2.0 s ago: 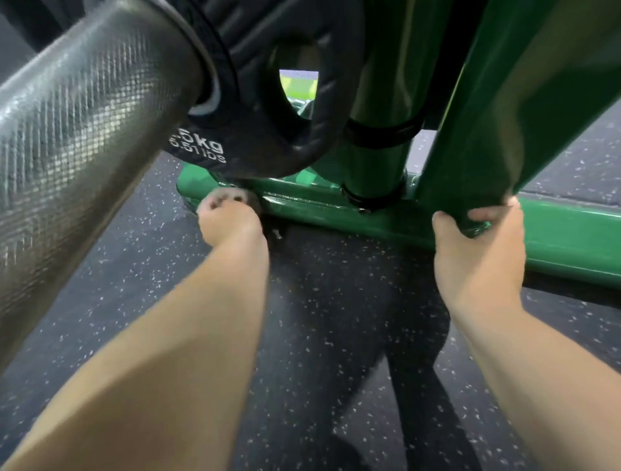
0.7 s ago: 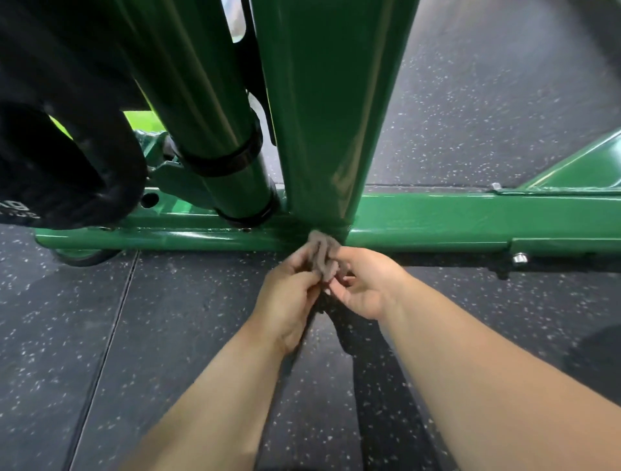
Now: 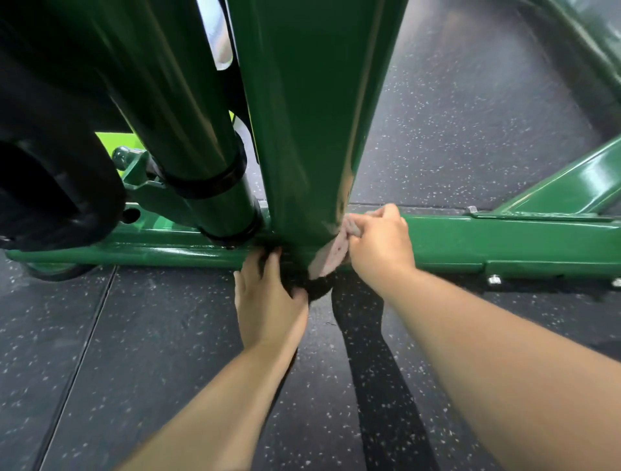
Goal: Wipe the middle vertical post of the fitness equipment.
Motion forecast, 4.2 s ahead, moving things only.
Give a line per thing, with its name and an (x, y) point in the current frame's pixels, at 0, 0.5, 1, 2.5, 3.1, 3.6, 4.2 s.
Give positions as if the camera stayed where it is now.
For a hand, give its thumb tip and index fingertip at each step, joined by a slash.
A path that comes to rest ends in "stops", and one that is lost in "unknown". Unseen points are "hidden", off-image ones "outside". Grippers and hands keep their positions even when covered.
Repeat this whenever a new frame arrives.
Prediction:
small gray-brown cloth: (333, 251) (300, 252) (264, 241) hidden hidden hidden hidden
left hand: (294, 285)/(278, 249) (275, 269)/(278, 243) (245, 242)/(263, 242) unknown
right hand: (356, 224)/(350, 221) (293, 261)/(299, 255) (279, 240)/(283, 245) unknown

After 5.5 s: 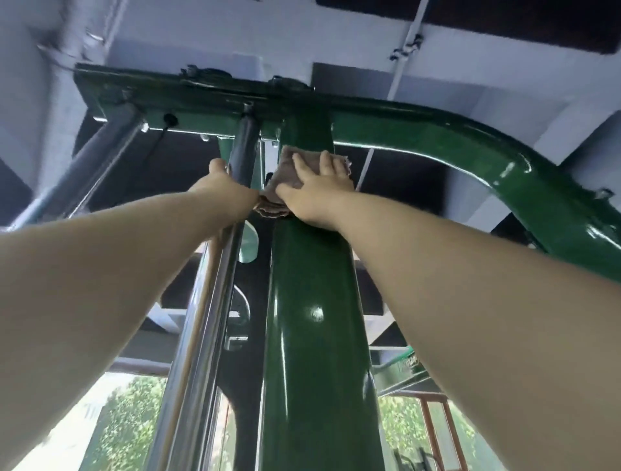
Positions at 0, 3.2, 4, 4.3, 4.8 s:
small gray-brown cloth: (299, 175) (283, 156) (335, 165) (346, 149) (335, 167)
left hand: (250, 192)/(222, 164) (253, 177)/(244, 174) (340, 189)/(306, 164) (340, 187)/(309, 151) (340, 182)/(311, 154)
right hand: (276, 183)/(294, 150) (282, 160)/(274, 137) (336, 162)/(321, 160) (342, 139)/(320, 139) (333, 152)/(309, 151)

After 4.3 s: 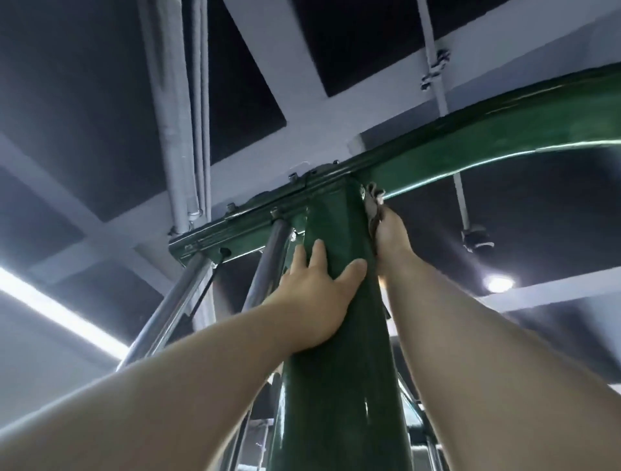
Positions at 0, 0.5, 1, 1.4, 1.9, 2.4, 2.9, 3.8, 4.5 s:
small gray-brown cloth: (373, 209) (367, 234) (384, 290) (361, 358) (319, 309) (305, 318) (288, 350) (280, 352) outside
left hand: (362, 260)/(323, 233) (361, 255)/(330, 234) (309, 293)/(311, 268) (247, 396)/(257, 322) (245, 392)/(242, 393) (242, 389)/(243, 388) (236, 391)/(237, 388) (227, 401)/(233, 403) outside/(276, 420)
right hand: (365, 200)/(335, 213) (354, 220)/(328, 231) (374, 253)/(334, 271) (361, 307)/(357, 296) (300, 312)/(295, 272) (274, 339)/(281, 291) (281, 364)/(277, 315) (260, 381)/(266, 356) outside/(331, 419)

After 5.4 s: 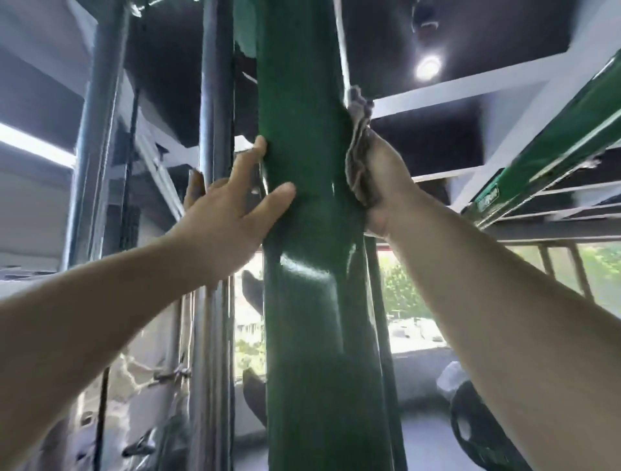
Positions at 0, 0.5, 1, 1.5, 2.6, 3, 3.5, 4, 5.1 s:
small gray-brown cloth: (358, 146) (356, 172) (370, 290) (404, 364) (317, 307) (307, 240) (293, 297) (294, 412) (248, 318)
left hand: (290, 175)/(265, 130) (284, 188)/(257, 138) (279, 213)/(263, 163) (269, 222)/(254, 173) (236, 255)/(259, 227) (218, 270)/(205, 211) (228, 282)/(190, 242) (225, 307)/(228, 331) (186, 318)/(219, 309)
right hand: (344, 128)/(331, 158) (357, 147)/(317, 175) (366, 243)/(345, 278) (372, 315)/(365, 363) (308, 346)/(318, 269) (286, 281)/(293, 212) (269, 351)/(272, 275) outside/(258, 402) (241, 390)/(294, 355)

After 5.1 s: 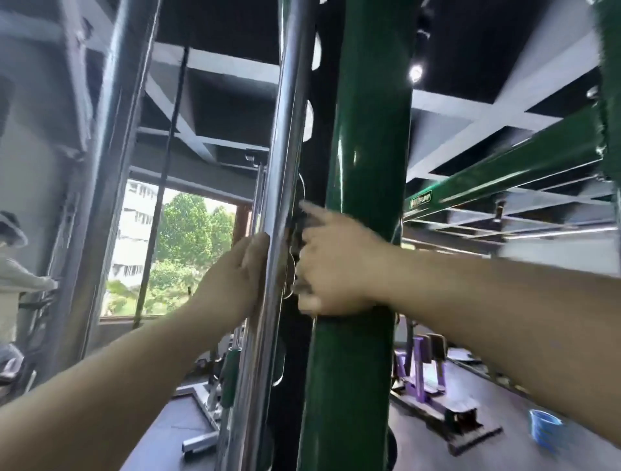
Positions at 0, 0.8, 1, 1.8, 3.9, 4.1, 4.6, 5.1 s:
small gray-brown cloth: (298, 243) (348, 136) (329, 244) (362, 235) (340, 421) outside (376, 411) (393, 376)
left hand: (266, 230)/(263, 232) (363, 109)/(331, 134) (348, 212)/(338, 236) (367, 245)/(361, 196) outside outside/(389, 450) (323, 440)/(314, 372) (314, 458)/(291, 391)
right hand: (297, 292)/(325, 276) (392, 211)/(384, 201) (405, 232)/(368, 228) (399, 294)/(361, 314) outside (396, 457)/(369, 455) (376, 368)/(353, 373) (390, 334)/(351, 346)

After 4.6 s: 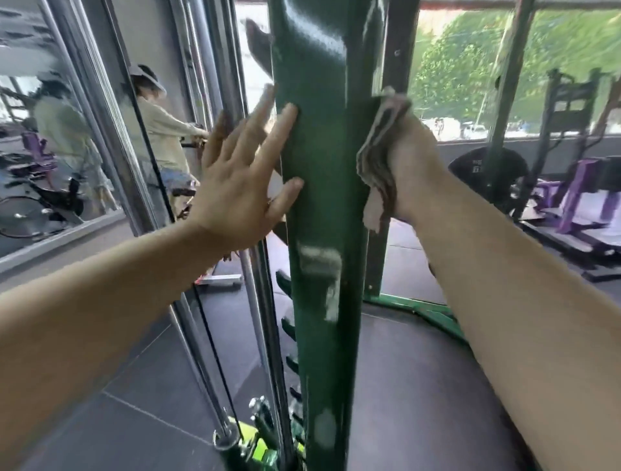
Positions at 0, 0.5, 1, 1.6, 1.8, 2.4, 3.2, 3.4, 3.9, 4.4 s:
small gray-brown cloth: (378, 160) (402, 113) (368, 80) (308, 123) (306, 152) (349, 181) (277, 181) (286, 38) (297, 127) (253, 88)
left hand: (297, 173)/(281, 103) (293, 190)/(269, 131) (293, 190)/(273, 132) (256, 166)/(236, 94) (255, 175)/(249, 107) (283, 182)/(307, 180) (235, 204)/(232, 180) (228, 218)/(222, 177) (240, 216)/(247, 167) (264, 87)/(301, 96)
right hand: (386, 112)/(347, 115) (405, 54)/(344, 78) (382, 9)/(332, 66) (295, 162)/(272, 113) (303, 181)/(275, 128) (356, 142)/(377, 103) (285, 235)/(299, 228) (266, 123)/(283, 114) (283, 171)/(270, 101) (346, 167)/(366, 113)

